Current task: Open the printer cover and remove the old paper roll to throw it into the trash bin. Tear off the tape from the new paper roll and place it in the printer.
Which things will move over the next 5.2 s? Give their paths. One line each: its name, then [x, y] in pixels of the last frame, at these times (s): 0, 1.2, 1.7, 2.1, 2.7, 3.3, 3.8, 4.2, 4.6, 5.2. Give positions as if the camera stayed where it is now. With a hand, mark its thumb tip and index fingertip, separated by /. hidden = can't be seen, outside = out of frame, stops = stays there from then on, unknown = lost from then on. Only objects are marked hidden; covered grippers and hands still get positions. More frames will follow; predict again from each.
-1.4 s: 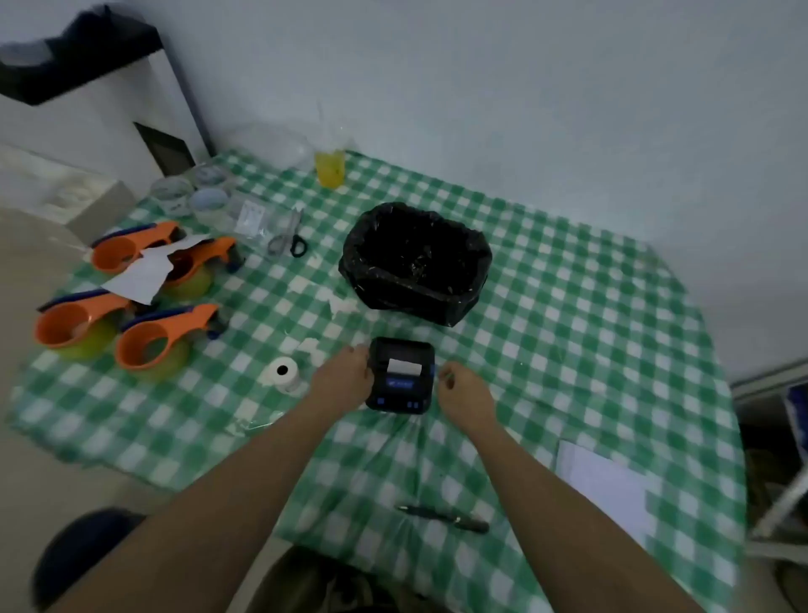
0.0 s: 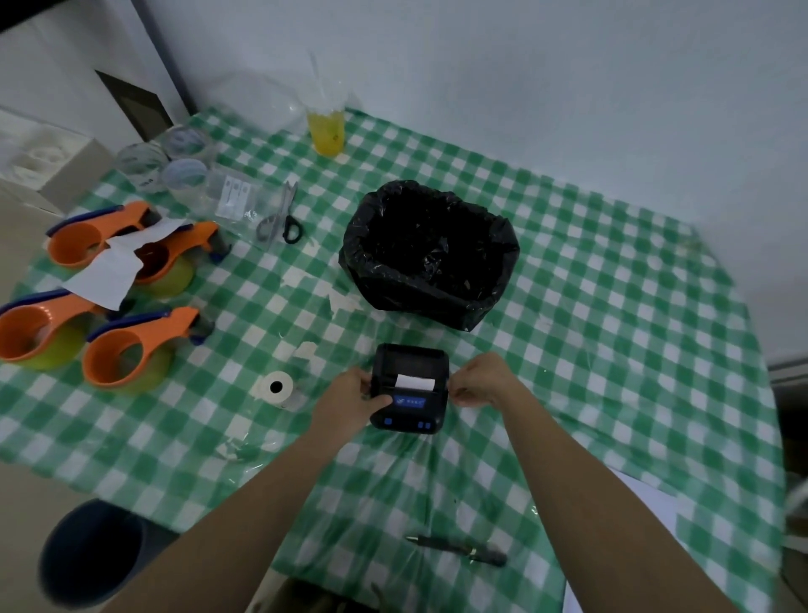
nearly used-up paper roll: [414, 382] [436, 313] [425, 241] [394, 248] stops
full white paper roll: [278, 388] [278, 388] [278, 388] [296, 382] [327, 372] [390, 358] [406, 350] [411, 353] stops
red-edged white tape sticker: hidden hidden hidden hidden [340, 379] [394, 354] [407, 342] [411, 340] [414, 339] [408, 335]
left hand: [389, 396]/[372, 385] [366, 342]/[365, 335] [349, 325]/[350, 324] [308, 401]/[289, 359] [331, 379]/[322, 351] [383, 349]/[390, 323] [396, 344]/[402, 332] [401, 346]/[402, 339] [392, 330]/[401, 330] [393, 312]/[400, 322]
right hand: [457, 393]/[471, 384] [448, 324]/[449, 330] [432, 284]/[437, 263] [416, 389]/[404, 379] [385, 379]/[375, 367] [416, 348]/[401, 342] [415, 351]/[415, 323] [420, 343]/[417, 325] [422, 346]/[413, 327] [421, 352]/[413, 330]

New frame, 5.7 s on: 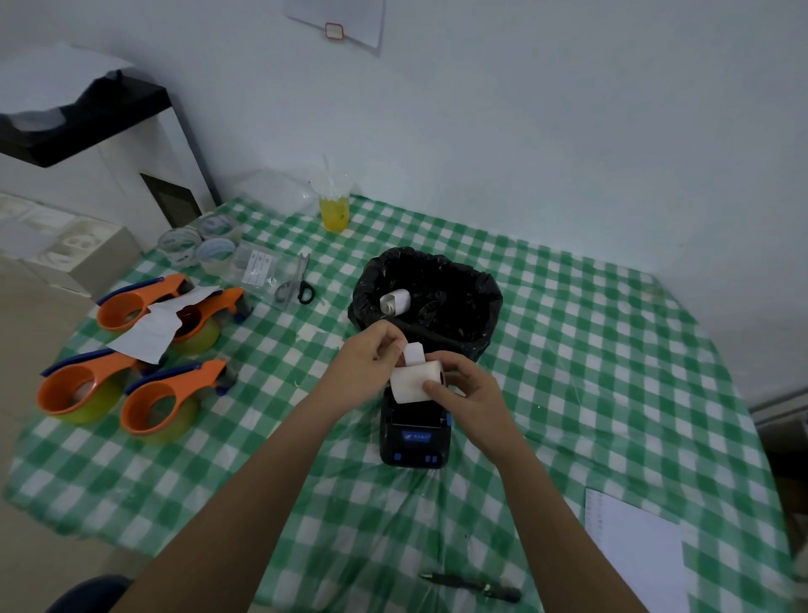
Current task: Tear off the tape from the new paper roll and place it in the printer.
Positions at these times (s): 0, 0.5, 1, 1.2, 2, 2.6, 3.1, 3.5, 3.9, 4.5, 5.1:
full white paper roll: [417, 382] [417, 381] [459, 348] [467, 343] [453, 330] [443, 383] [419, 404] [415, 406] [413, 405] [416, 405] [412, 415]
red-edged white tape sticker: [414, 353] [405, 342] [435, 289] [440, 286] [410, 287] [389, 288] stops
left hand: [400, 340]/[406, 346] [390, 330]/[398, 337] [426, 275]/[430, 284] [433, 271]/[435, 278] [408, 271]/[412, 271] [437, 397]/[434, 357] [394, 420]/[397, 389] [382, 400]/[389, 386] [387, 388]/[393, 376] [385, 383]/[403, 365] [380, 417]/[396, 390]
right hand: [427, 383]/[424, 360] [427, 383]/[429, 354] [467, 351]/[474, 337] [473, 348]/[481, 335] [460, 334]/[470, 320] [452, 392]/[457, 379] [429, 417]/[428, 393] [434, 410]/[426, 396] [423, 417]/[424, 420] [423, 418]/[423, 426] [424, 409]/[424, 419]

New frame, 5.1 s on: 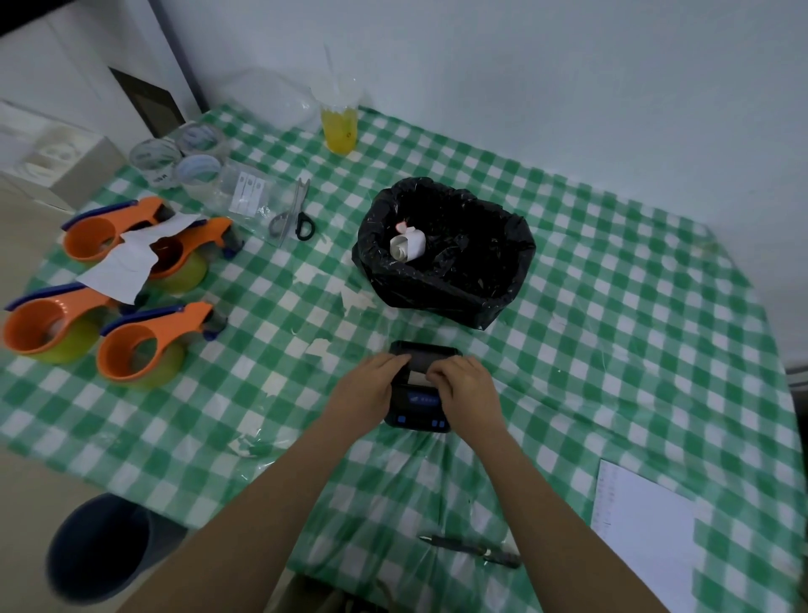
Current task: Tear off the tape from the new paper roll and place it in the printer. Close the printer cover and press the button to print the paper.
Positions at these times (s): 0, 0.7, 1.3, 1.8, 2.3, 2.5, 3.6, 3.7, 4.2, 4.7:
left hand: [385, 378]/[404, 349] [380, 406]/[405, 360] [394, 396]/[390, 360] [400, 414]/[396, 376] stops
right hand: [435, 373]/[433, 382] [464, 403]/[449, 376] [486, 404]/[467, 375] [485, 440]/[469, 410] [486, 448]/[471, 417] [487, 444]/[471, 414] [474, 447]/[468, 416] stops

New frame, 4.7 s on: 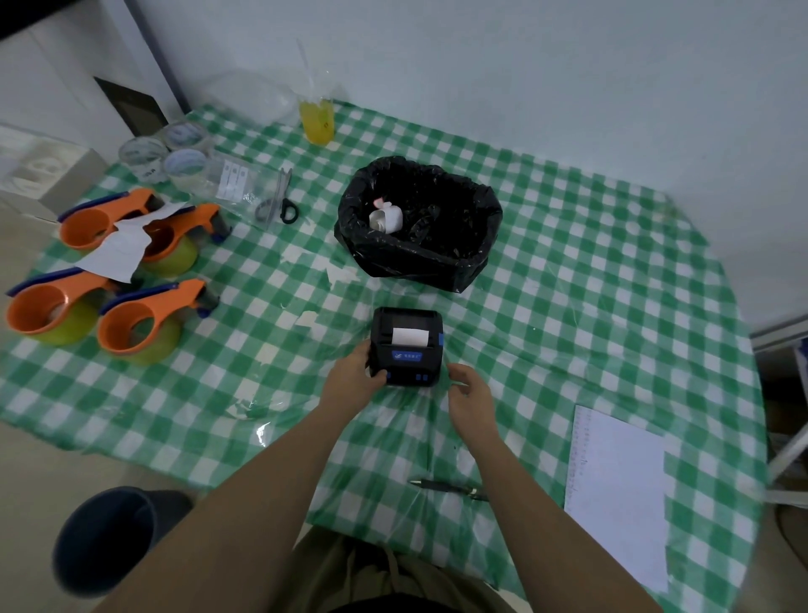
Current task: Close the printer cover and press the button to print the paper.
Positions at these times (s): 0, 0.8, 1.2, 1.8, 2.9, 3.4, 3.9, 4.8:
left hand: [385, 373]/[381, 342] [383, 371]/[379, 339] [374, 364]/[371, 338] [371, 365]/[364, 341] [367, 358]/[360, 336] [369, 354]/[363, 333] stops
right hand: [457, 392]/[448, 367] [435, 383]/[441, 369] [428, 374]/[446, 348] [429, 371]/[442, 349] [446, 361]/[449, 346] [448, 360]/[454, 342] [446, 357]/[451, 340] [447, 350]/[447, 337]

